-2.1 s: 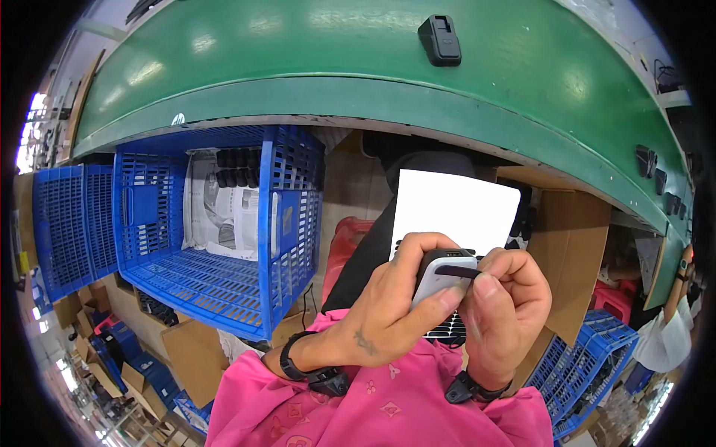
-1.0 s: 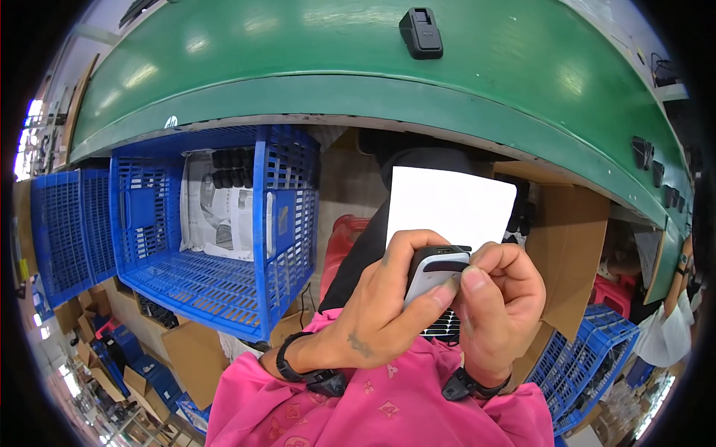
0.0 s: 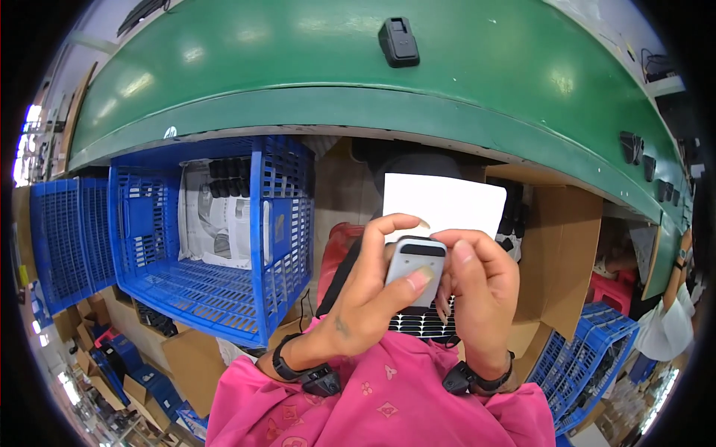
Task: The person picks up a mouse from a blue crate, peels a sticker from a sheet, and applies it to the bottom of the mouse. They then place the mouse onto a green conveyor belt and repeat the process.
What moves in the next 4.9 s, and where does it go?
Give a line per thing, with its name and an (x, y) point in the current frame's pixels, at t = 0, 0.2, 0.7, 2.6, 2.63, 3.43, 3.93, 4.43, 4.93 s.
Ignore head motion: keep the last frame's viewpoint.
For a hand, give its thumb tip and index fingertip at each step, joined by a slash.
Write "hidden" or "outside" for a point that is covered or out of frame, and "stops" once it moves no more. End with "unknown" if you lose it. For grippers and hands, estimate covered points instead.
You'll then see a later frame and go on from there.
black and grey mouse: (415, 270) (395, 261) (220, 234) hidden hidden hidden hidden hidden hidden
black and grey mouse: (398, 41) (398, 41) (398, 41) (390, 190) (393, 218) (411, 260) (416, 258) (458, 291) (462, 289)
white sheet of black stickers: (439, 240) (439, 240) (439, 240) (439, 240) (439, 240) (431, 254) (442, 252) stops
black strip sticker: hidden hidden hidden hidden hidden hidden (475, 256) (475, 284) (470, 283)
left hand: (419, 277)/(417, 223) (400, 252)/(406, 231) (222, 257)/(197, 207) (382, 219)/(368, 150) (401, 223)/(392, 163) (426, 266)/(422, 230) (426, 271)/(428, 229) (463, 304)/(469, 260) (466, 302)/(470, 260)
right hand: (461, 247)/(448, 244) (418, 245)/(409, 245) (228, 198)/(235, 229) (426, 191)/(412, 184) (429, 214)/(417, 203) (449, 272)/(464, 258) (486, 270)/(488, 269) (493, 292)/(492, 290) (493, 285)/(489, 287)

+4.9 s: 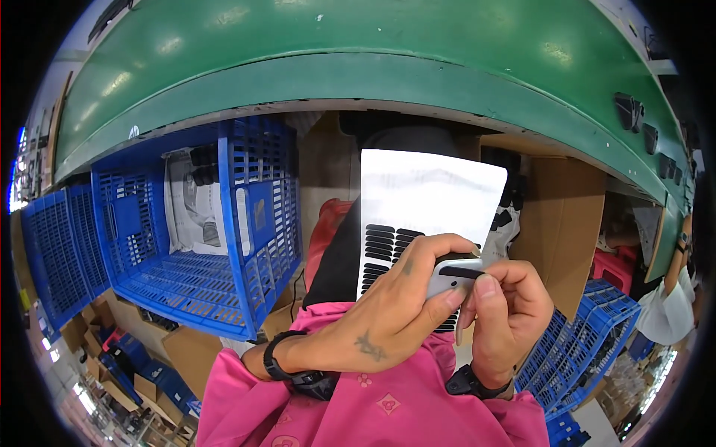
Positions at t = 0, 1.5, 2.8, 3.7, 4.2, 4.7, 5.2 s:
black and grey mouse: (452, 277) (402, 316) (363, 228) (455, 293) (457, 290) (454, 289) (449, 287)
black strip sticker: hidden hidden hidden (472, 293) (471, 286) (466, 283) (460, 278)
left hand: (457, 294)/(461, 244) (406, 337)/(413, 283) (357, 237)/(360, 190) (460, 318)/(461, 254) (462, 315)/(463, 253) (461, 314)/(459, 252) (459, 310)/(453, 247)
right hand: (487, 275)/(483, 277) (419, 336)/(430, 317) (447, 237)/(457, 236) (498, 298)/(498, 294) (499, 288)/(497, 287) (491, 285)/(494, 281) (484, 279)/(490, 274)

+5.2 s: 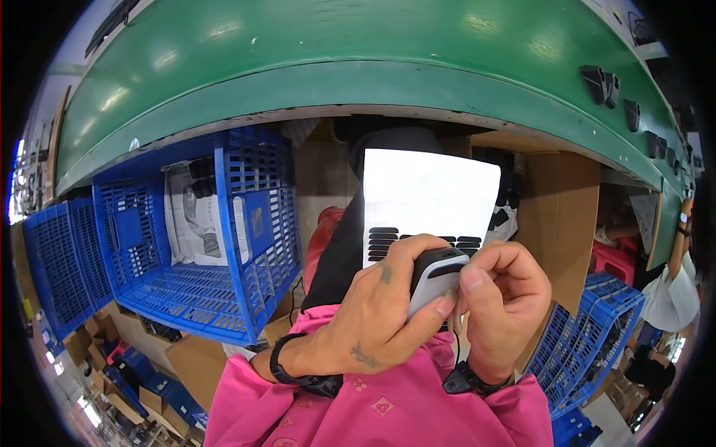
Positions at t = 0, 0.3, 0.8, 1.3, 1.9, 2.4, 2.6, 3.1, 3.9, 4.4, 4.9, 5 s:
black and grey mouse: (436, 279) (432, 278) (376, 252) (384, 262) (172, 205) (276, 201) (282, 200) (278, 197) hidden hidden hidden hidden
black and grey mouse: (593, 83) (593, 83) (593, 83) (593, 83) (593, 83) (593, 83) (593, 83) (593, 83) (593, 83) (558, 59) (402, 248) (439, 244)
white sheet of black stickers: (426, 230) (426, 230) (426, 230) (426, 230) (426, 230) (426, 230) (426, 230) (426, 230) (426, 230) (426, 230) (428, 231) (443, 231)
black strip sticker: (446, 269) (441, 267) (382, 235) (387, 245) hidden hidden hidden hidden hidden hidden hidden hidden
left hand: (448, 301)/(438, 240) (442, 298)/(433, 239) (384, 278)/(376, 221) (382, 269)/(375, 213) (190, 213)/(165, 189) (284, 204)/(275, 207) (290, 202)/(281, 204) (284, 202)/(281, 205) (260, 212)/(259, 214) (238, 273)/(229, 255) (428, 264)/(421, 226) (461, 257)/(449, 217)
right hand: (470, 269)/(476, 264) (464, 265)/(475, 263) (412, 254)/(424, 241) (435, 237)/(419, 243) (214, 185)/(217, 164) (262, 107)/(210, 76) (263, 108)/(209, 76) (258, 112)/(207, 78) (321, 54)/outside (561, 89)/(569, 83) (470, 257)/(477, 236) (483, 252)/(490, 231)

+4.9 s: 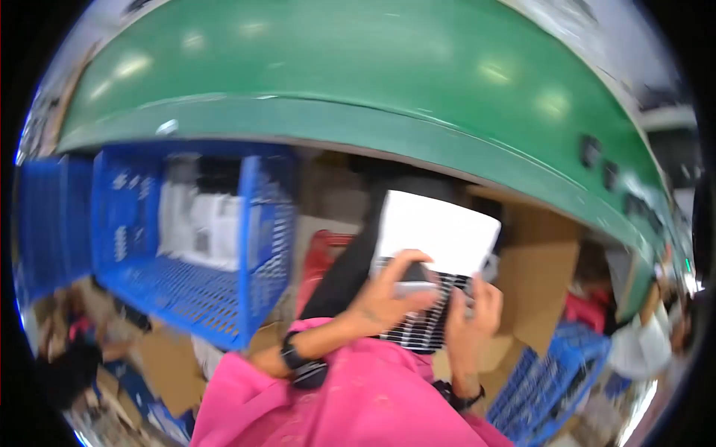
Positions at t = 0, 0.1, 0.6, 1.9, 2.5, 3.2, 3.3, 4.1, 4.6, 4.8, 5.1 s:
black and grey mouse: (415, 279) (444, 281) (420, 271) (441, 295) (439, 295) (434, 285) (434, 286) (395, 286) (377, 284) (387, 296) (379, 297)
black strip sticker: hidden hidden hidden (448, 292) (445, 291) (432, 278) (431, 280) hidden hidden hidden hidden
left hand: (434, 296)/(430, 263) (460, 294)/(455, 259) (453, 281)/(444, 252) (448, 311)/(453, 270) (447, 309)/(450, 272) (443, 302)/(440, 261) (443, 302)/(438, 259) (401, 292)/(409, 271) (386, 292)/(389, 270) (395, 301)/(398, 279) (386, 304)/(393, 281)
right hand: (463, 296)/(473, 279) (473, 293)/(483, 276) (472, 275)/(472, 273) (472, 297)/(470, 298) (467, 293)/(465, 296) (451, 308)/(449, 302) (437, 315)/(438, 306) (441, 288)/(453, 277) (426, 288)/(436, 267) (433, 288)/(439, 271) (426, 289)/(428, 280)

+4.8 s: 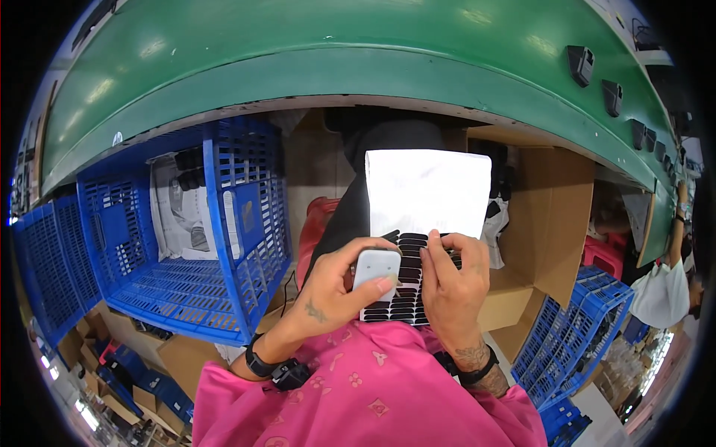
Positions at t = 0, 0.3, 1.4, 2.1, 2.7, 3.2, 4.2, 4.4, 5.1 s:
black and grey mouse: (377, 273) (367, 274) (427, 286) (433, 283) (427, 284) (420, 284) (373, 234) (197, 199) (261, 186)
black strip sticker: hidden hidden (445, 285) (446, 278) (438, 276) (432, 272) hidden hidden hidden
left hand: (389, 275)/(391, 248) (380, 280)/(385, 251) (436, 300)/(440, 257) (442, 298)/(441, 256) (439, 298)/(437, 254) (433, 293)/(430, 257) (323, 322)/(249, 236) (182, 246)/(161, 196) (269, 187)/(262, 191)
right hand: (433, 252)/(438, 232) (425, 254)/(426, 243) (469, 288)/(471, 286) (473, 282)/(473, 279) (462, 278)/(467, 277) (460, 277)/(469, 277) (366, 186)/(357, 202) (235, 183)/(227, 146) (302, 98)/(241, 50)

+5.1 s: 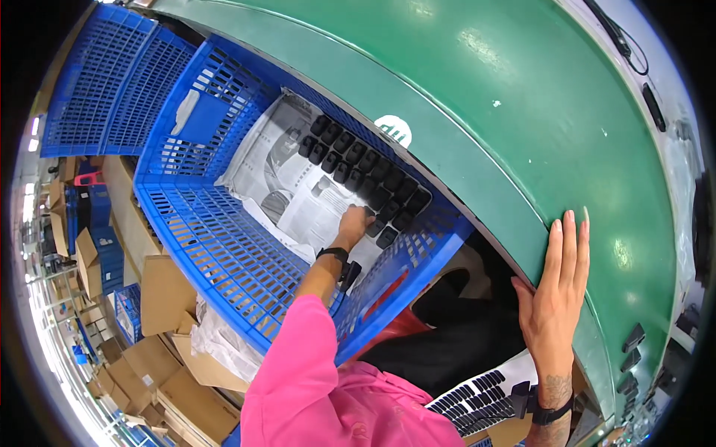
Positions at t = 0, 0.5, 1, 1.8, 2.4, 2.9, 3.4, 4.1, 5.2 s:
black and grey mouse: (633, 337) (633, 337) (628, 327) (488, 385) (495, 366) (512, 425) (506, 438) hidden (506, 431)
white sheet of black stickers: (487, 396) (487, 396) (487, 396) (496, 381) (492, 382) (513, 405) stops
left hand: (374, 221)/(364, 217) (360, 238)/(355, 234) (359, 241)/(346, 245) (491, 406)/(504, 370) (500, 377)/(512, 353) (513, 439)/(538, 411) outside/(530, 428) unknown
right hand: (535, 282)/(558, 221) (524, 280)/(553, 220) (628, 328)/(644, 334) (491, 409)/(507, 405) (505, 400)/(505, 397) outside/(529, 445) outside outside/(528, 446) (526, 442)/(528, 445)

